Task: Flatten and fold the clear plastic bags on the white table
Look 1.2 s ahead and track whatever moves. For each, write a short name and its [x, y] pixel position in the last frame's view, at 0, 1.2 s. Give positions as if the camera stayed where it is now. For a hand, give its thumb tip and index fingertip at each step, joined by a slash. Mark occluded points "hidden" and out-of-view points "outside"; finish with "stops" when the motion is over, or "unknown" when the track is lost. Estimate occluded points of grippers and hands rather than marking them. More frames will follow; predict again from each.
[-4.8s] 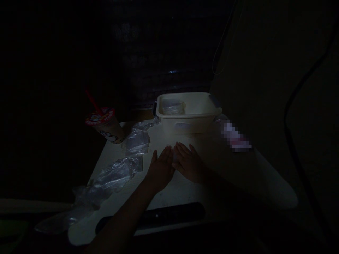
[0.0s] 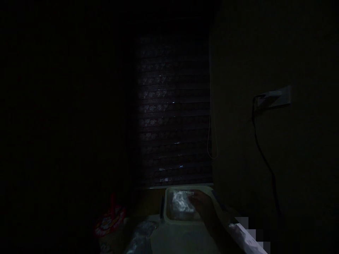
small folded clear plastic bag: [183, 201] [180, 208]
left hand: [126, 213]/[130, 209] outside/[153, 246]
right hand: [188, 198]/[189, 198] outside

